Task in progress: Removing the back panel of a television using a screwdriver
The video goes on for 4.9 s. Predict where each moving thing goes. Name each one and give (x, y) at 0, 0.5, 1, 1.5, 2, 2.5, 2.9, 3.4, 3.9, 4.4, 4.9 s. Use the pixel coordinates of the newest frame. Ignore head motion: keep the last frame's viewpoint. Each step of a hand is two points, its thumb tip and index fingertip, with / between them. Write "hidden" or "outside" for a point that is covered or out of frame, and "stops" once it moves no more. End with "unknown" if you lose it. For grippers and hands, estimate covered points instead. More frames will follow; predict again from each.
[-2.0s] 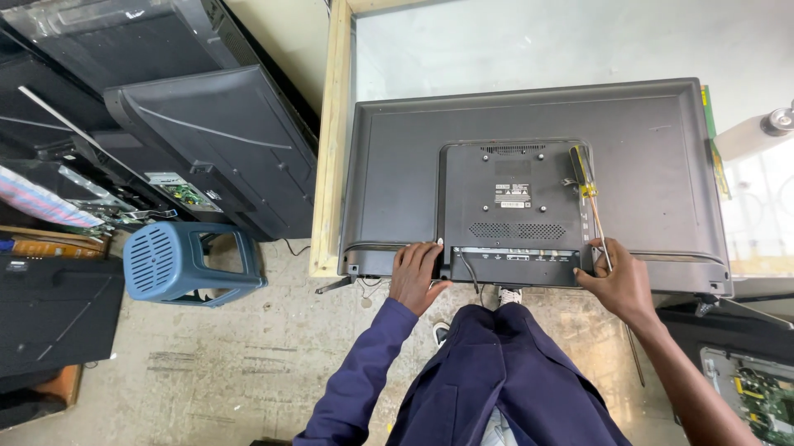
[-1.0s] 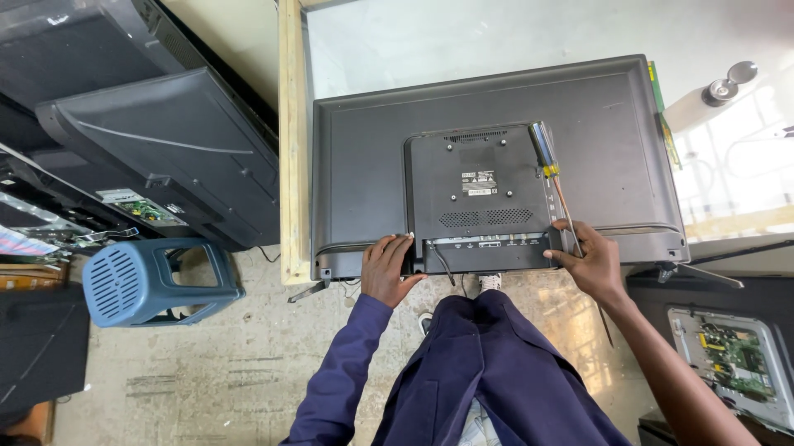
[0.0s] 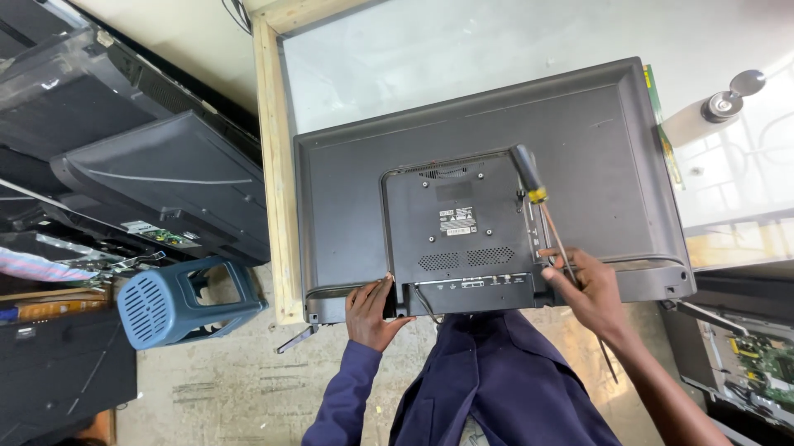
long screwdriver with yellow and black handle: (562, 254) (653, 149) (609, 183) (615, 194) (592, 209) (540, 225) (535, 203) (585, 197) (581, 179) (553, 141) (596, 148)
small black plastic clip: (521, 197) (521, 197) (521, 197) (521, 197) (521, 197) (521, 197) (521, 197) (521, 197) (521, 197) (521, 197) (510, 216)
left hand: (413, 317)/(391, 276) (416, 320)/(390, 279) (416, 321)/(389, 279) (416, 321)/(389, 279) (416, 321)/(389, 278) (417, 319)/(390, 277) (418, 321)/(391, 278) (418, 320)/(393, 277) (418, 323)/(393, 275) (488, 254)/(484, 238) (520, 221)/(514, 205)
right hand: (544, 277)/(554, 269) (657, 164)/(646, 107) (712, 176)/(637, 143) (718, 191)/(642, 154) (686, 230)/(628, 157) (608, 197)/(535, 219) (585, 173)/(532, 186) (629, 173)/(562, 173) (599, 179)/(588, 111) (520, 168)/(562, 188) (535, 177)/(585, 190)

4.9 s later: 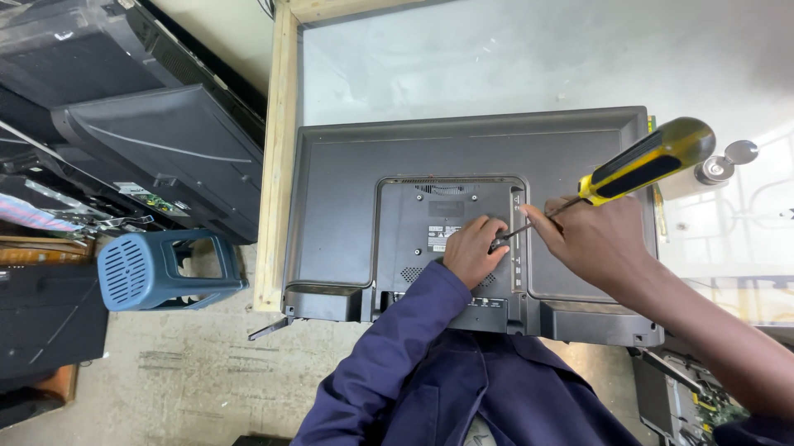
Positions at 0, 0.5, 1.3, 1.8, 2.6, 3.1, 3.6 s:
long screwdriver with yellow and black handle: (586, 196) (566, 202) (578, 191) (567, 195) (569, 207) stops
small black plastic clip: (496, 243) (493, 242) (482, 241) (455, 252) (420, 280) (346, 353) outside
left hand: (505, 249)/(502, 232) (508, 240)/(504, 236) (486, 234)/(500, 230) (479, 236)/(487, 233) (465, 248)/(467, 235) (445, 266)/(449, 254) (401, 306)/(404, 293)
right hand: (524, 213)/(569, 234) (524, 216)/(539, 222) (571, 190)/(595, 211) (559, 192)/(577, 198) (472, 252)/(470, 242) (453, 271)/(446, 260) (416, 317)/(414, 305)

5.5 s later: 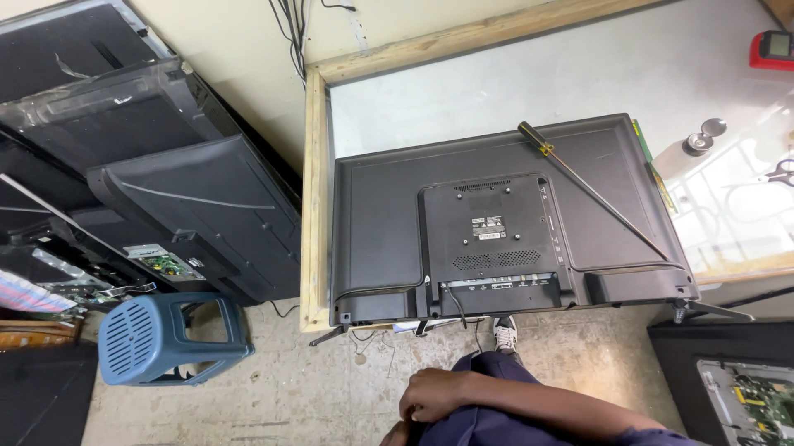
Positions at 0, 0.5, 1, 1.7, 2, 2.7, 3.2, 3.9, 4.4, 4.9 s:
black plastic TV back cover: (490, 243) (490, 243) (490, 243) (491, 250) (495, 254) (522, 297) (515, 402) (505, 421) outside (524, 445)
right hand: (419, 415)/(408, 417) (494, 332)/(482, 335) (524, 305)/(520, 302) (558, 283)/(564, 273) (560, 292)/(567, 283) (571, 347)/(584, 338) (553, 383)/(551, 370) (546, 403)/(540, 386) (545, 437)/(540, 417) (566, 439)/(561, 427)

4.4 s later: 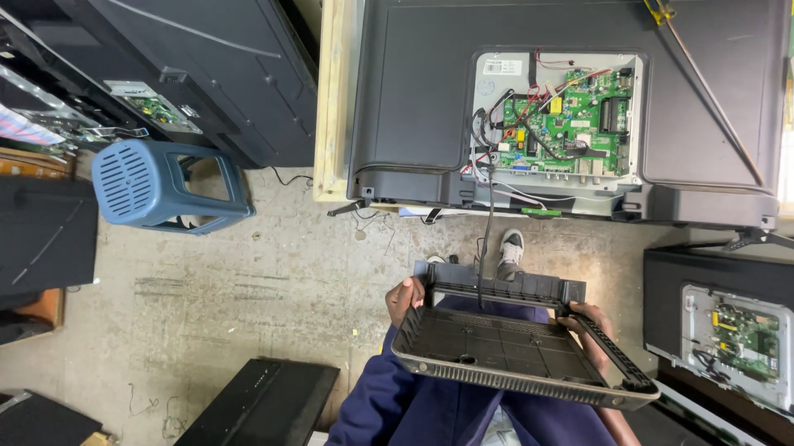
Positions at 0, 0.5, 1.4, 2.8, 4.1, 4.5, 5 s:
black plastic TV back cover: (515, 341) (542, 337) (464, 350) (600, 308) (575, 304) (593, 312) (600, 320)
black power cord: (486, 242) (486, 242) (486, 242) (486, 242) (507, 218) (506, 217) (506, 225)
left hand: (410, 281)/(416, 305) (425, 292)/(434, 319) (369, 362)/(389, 387) (468, 150)/(463, 157) (506, 137)/(497, 137) (500, 134)/(485, 135) (497, 136)/(489, 130)
right hand: (565, 326)/(566, 308) (583, 330)/(582, 319) (640, 326)/(636, 317) (660, 323)/(661, 299) (625, 332)/(632, 318) (638, 330)/(648, 326) (643, 328)/(660, 330)

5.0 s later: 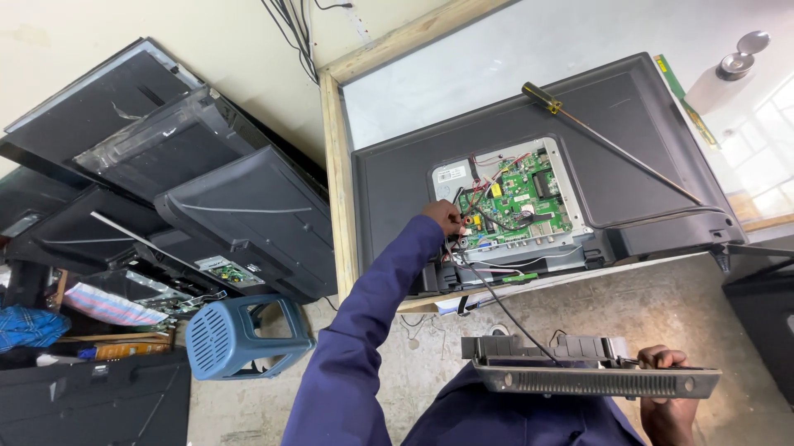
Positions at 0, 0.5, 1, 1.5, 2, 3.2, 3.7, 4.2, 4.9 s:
black plastic TV back cover: (588, 370) (582, 365) (581, 363) (578, 365) (579, 366) (573, 366) (572, 365) (579, 365) (544, 325)
black power cord: (499, 301) (498, 300) (492, 301) (494, 304) (495, 304) (491, 302) (489, 301) (517, 333) hidden
left hand: (466, 230)/(459, 227) (451, 228)/(444, 231) (440, 229)/(436, 219) (448, 234)/(446, 223) (456, 241)/(447, 223) (452, 250)/(448, 228) (448, 252)/(446, 227) (456, 265)/(464, 251) (491, 353)/(481, 340)
right hand: (643, 370)/(663, 369) (648, 374)/(661, 362) (649, 378)/(655, 352) (645, 379)/(651, 350) (643, 379)/(651, 355) (639, 375)/(647, 356) (641, 379)/(647, 355) (641, 372)/(657, 354) (657, 320)/(632, 310)

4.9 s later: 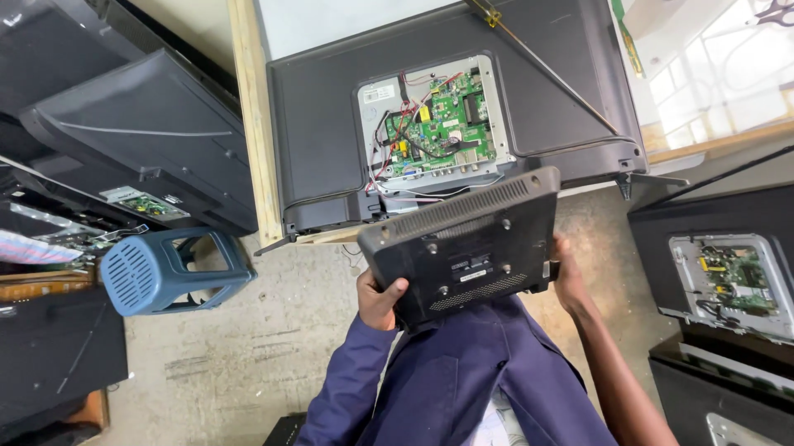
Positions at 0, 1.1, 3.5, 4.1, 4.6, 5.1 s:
black plastic TV back cover: (465, 254) (216, 348) outside outside outside (31, 338)
black power cord: hidden (481, 273) hidden hidden outside (30, 299)
left hand: (410, 283)/(402, 270) (200, 426)/(186, 420) outside outside outside (34, 330)/(39, 328)
right hand: (567, 247)/(548, 239) (540, 317)/(539, 321) unknown

